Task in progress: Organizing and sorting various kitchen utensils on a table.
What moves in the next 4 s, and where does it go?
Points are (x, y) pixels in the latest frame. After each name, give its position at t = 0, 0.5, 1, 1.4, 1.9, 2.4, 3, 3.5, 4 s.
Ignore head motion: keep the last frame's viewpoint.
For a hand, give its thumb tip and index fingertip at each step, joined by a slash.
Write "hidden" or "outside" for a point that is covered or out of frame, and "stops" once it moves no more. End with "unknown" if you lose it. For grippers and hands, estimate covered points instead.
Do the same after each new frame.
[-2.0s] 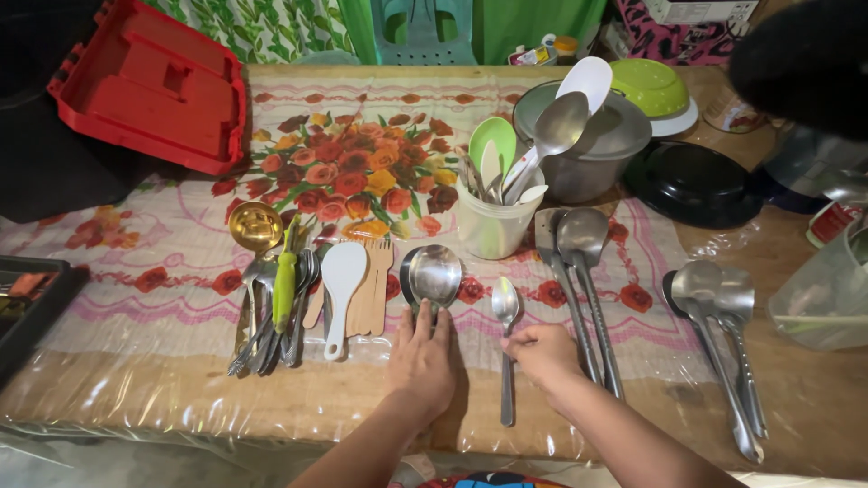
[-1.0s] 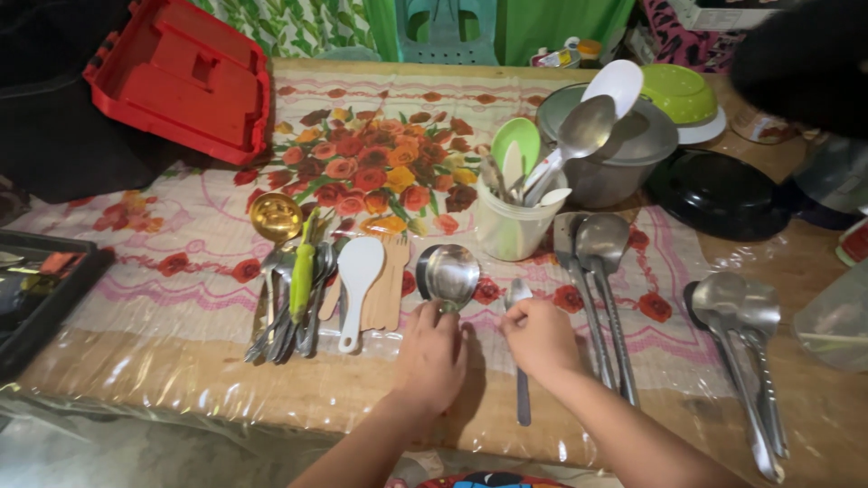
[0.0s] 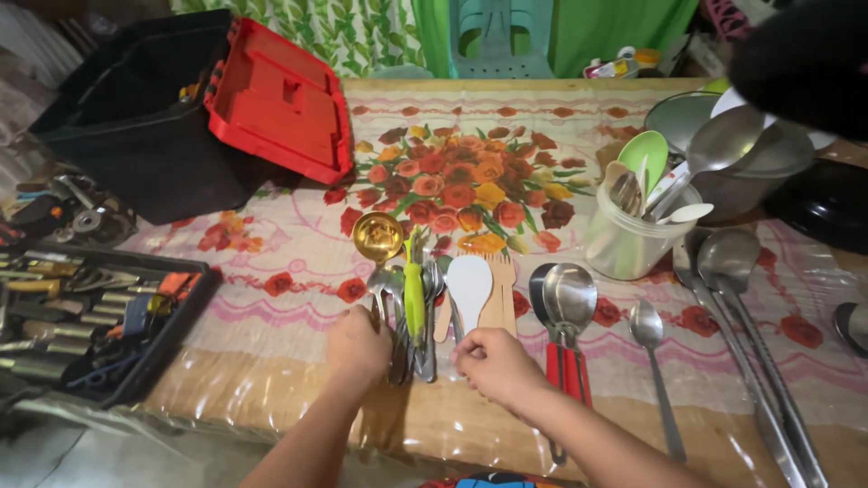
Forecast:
patterned steel spoon: (382, 312) (383, 313) (389, 285) (535, 316) (632, 338) (649, 364) (647, 364) (646, 368) (655, 364)
left hand: (379, 323)/(370, 325) (381, 316)/(364, 317) (391, 297)/(392, 297) (534, 316)/(533, 325) (627, 334)/(630, 347) (650, 374)/(644, 375) (644, 374)/(637, 366) (642, 378)/(636, 370) (571, 333)/(565, 331)
right hand: (454, 357)/(457, 362) (447, 356)/(450, 361) (471, 348)/(467, 351) (552, 338)/(544, 344) (645, 366)/(638, 366) (655, 387)/(652, 390) (654, 386)/(651, 388) (653, 390)/(656, 395) (602, 357)/(607, 362)

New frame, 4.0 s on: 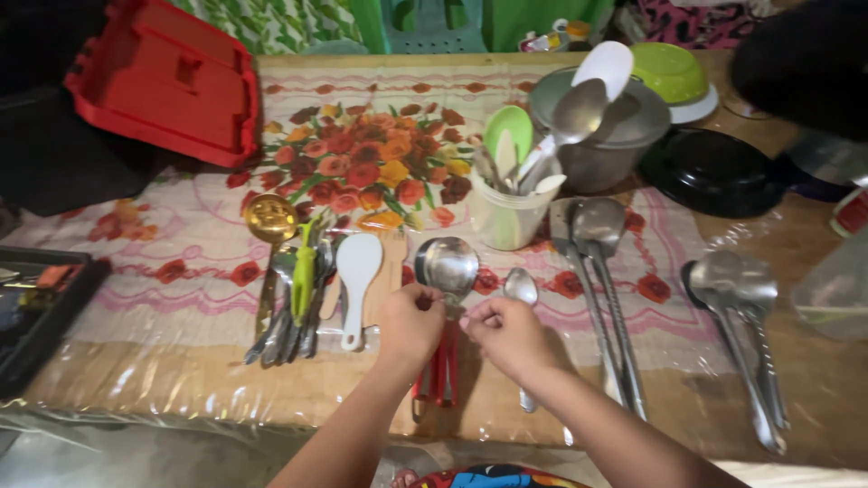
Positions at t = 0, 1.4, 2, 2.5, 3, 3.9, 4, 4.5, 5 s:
bunch of steel spoons: (282, 312) (283, 293) (288, 285) (293, 290) (252, 224) (331, 268) (340, 270) (356, 285) (363, 290)
left hand: (439, 300)/(437, 299) (276, 276)/(271, 277) (288, 272)/(285, 277) (303, 267)/(291, 272) (252, 201)/(254, 207) (335, 248)/(344, 253) (342, 255)/(352, 255) (357, 262)/(362, 269) (361, 267)/(361, 278)
right hand: (462, 322)/(469, 327) (334, 304)/(344, 308) (331, 312)/(341, 317) (338, 313)/(346, 318) (330, 310)/(339, 314) (333, 277)/(334, 300) (336, 288)/(340, 290) (355, 285)/(357, 286) (362, 289)/(364, 292)

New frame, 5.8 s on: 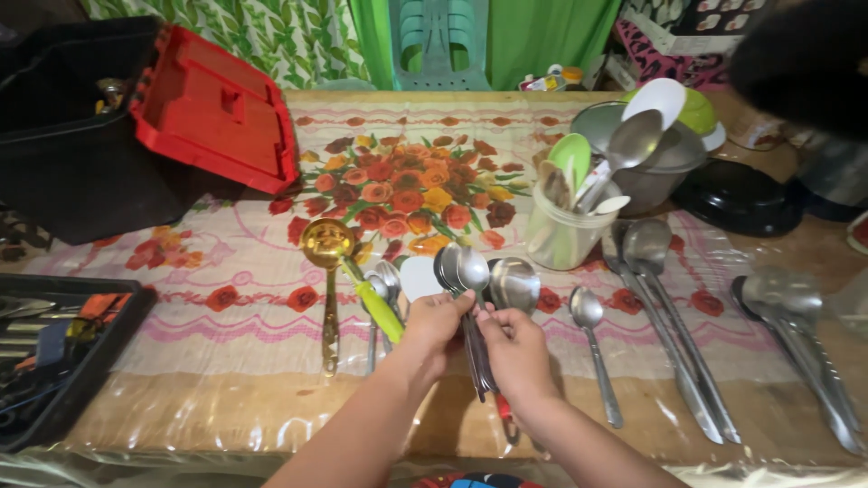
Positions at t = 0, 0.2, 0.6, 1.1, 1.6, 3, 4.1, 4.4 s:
bunch of steel spoons: (469, 314) (492, 313) (526, 313) (523, 311) (499, 322) (499, 320) (577, 325) (579, 326)
steel tablespoon: hidden (510, 302) (575, 304) (602, 323) (612, 340) (605, 349) (631, 346) (631, 346)
left hand: (471, 291)/(469, 305) (496, 291)/(496, 304) (532, 294)/(539, 298) (525, 288)/(537, 294) (501, 298)/(510, 304) (500, 301)/(509, 303) (576, 305)/(586, 303) (577, 304)/(586, 305)
right hand: (482, 314)/(481, 322) (512, 311)/(507, 319) (571, 310)/(566, 322) (593, 323)/(591, 330) (604, 340)/(611, 342) (612, 351)/(610, 352) (584, 318)/(590, 322) (585, 329)/(591, 325)

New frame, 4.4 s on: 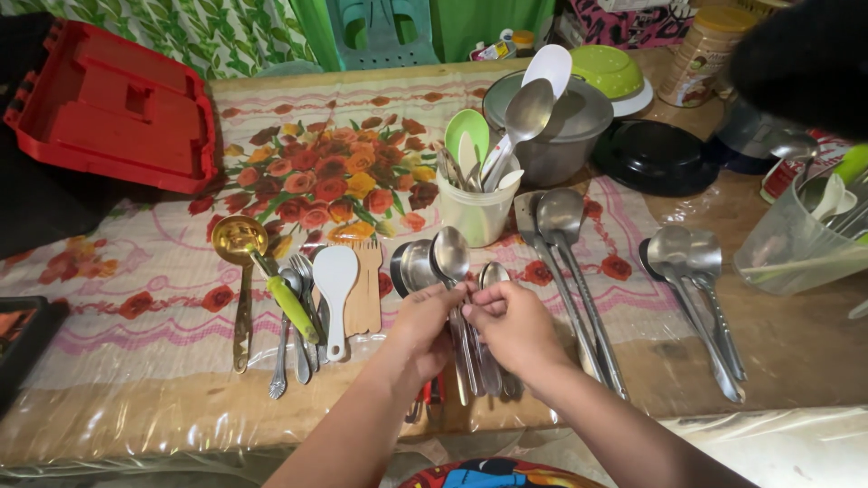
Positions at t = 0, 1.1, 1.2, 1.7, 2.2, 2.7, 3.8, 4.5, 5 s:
bunch of steel spoons: (461, 308) (465, 319) (465, 320) (466, 320) (464, 319) (454, 320) (415, 305) (419, 309) (426, 310)
shiny wide-handled steel spoon: hidden hidden hidden (480, 326) (481, 325) (492, 309) (505, 330) stops
left hand: (460, 285)/(468, 286) (466, 299)/(477, 299) (466, 298)/(475, 298) (468, 298)/(477, 301) (469, 298)/(479, 305) (458, 298)/(474, 301) (415, 285)/(429, 286) (419, 289)/(434, 289) (425, 290)/(440, 291)
right hand: (466, 310)/(474, 306) (471, 322)/(471, 322) (470, 321)/(472, 321) (473, 322)/(475, 324) (479, 322)/(477, 324) (490, 307)/(486, 311) (503, 328)/(504, 335) stops

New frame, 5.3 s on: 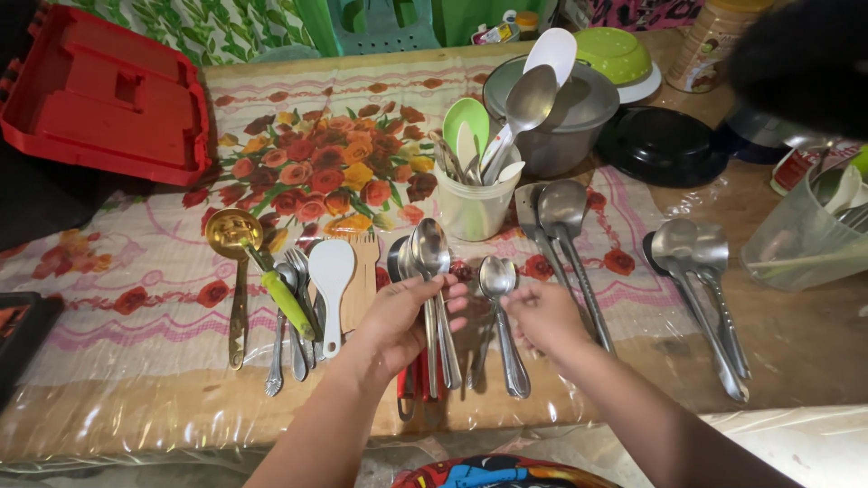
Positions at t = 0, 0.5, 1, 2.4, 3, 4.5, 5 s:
bunch of steel spoons: (435, 298) (441, 296) (449, 298) (476, 295) (477, 296) (433, 306) (435, 307)
polished steel spoon: hidden hidden hidden (487, 296) (487, 297) (521, 319) (516, 319)
left hand: (436, 278)/(452, 280) (443, 276)/(457, 278) (450, 276)/(466, 279) (473, 268)/(494, 272) (472, 265)/(496, 275) (432, 282)/(442, 283) (433, 284)/(444, 283)
right hand: (503, 301)/(508, 307) (481, 367)/(470, 354) (479, 342)/(491, 352) (482, 301)/(482, 304) (484, 303)/(483, 306) (524, 321)/(521, 328) (517, 320)/(515, 326)

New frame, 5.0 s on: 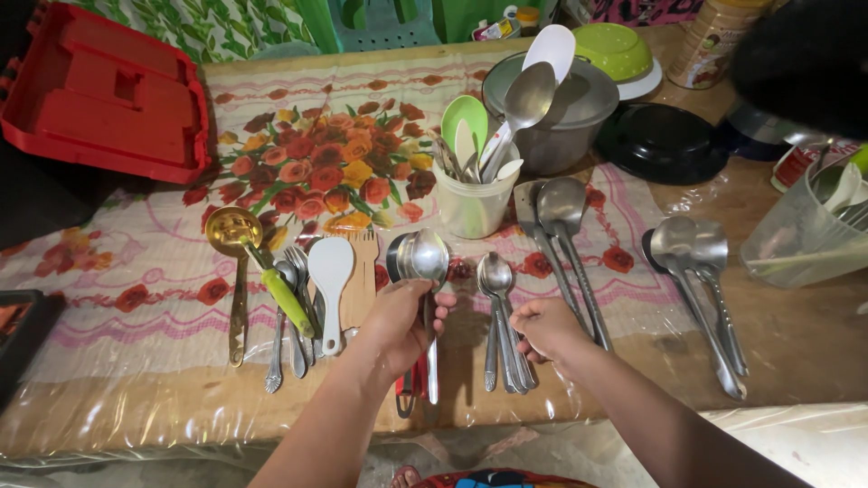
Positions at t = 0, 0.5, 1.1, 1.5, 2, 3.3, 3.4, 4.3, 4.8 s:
green-handled can opener: (281, 294) (281, 294) (281, 294) (281, 294) (281, 294) (281, 294) (281, 294) (269, 287) (235, 299)
bunch of steel spoons: (430, 306) (437, 306) (475, 297) (483, 302) (506, 312) (504, 329) stops
left hand: (428, 284)/(440, 283) (436, 283)/(447, 283) (469, 272)/(471, 275) (476, 286)/(480, 284) (431, 284)/(436, 286) (371, 299)/(375, 303) (366, 305)/(372, 307) (302, 314)/(258, 315) (264, 326)/(239, 336)
right hand: (513, 319)/(512, 325) (506, 299)/(504, 304) (478, 293)/(478, 296) (486, 303)/(484, 305) (509, 308)/(510, 309) (500, 297)/(509, 299) (487, 297)/(497, 296) (334, 362)/(341, 362) (305, 361)/(313, 361)

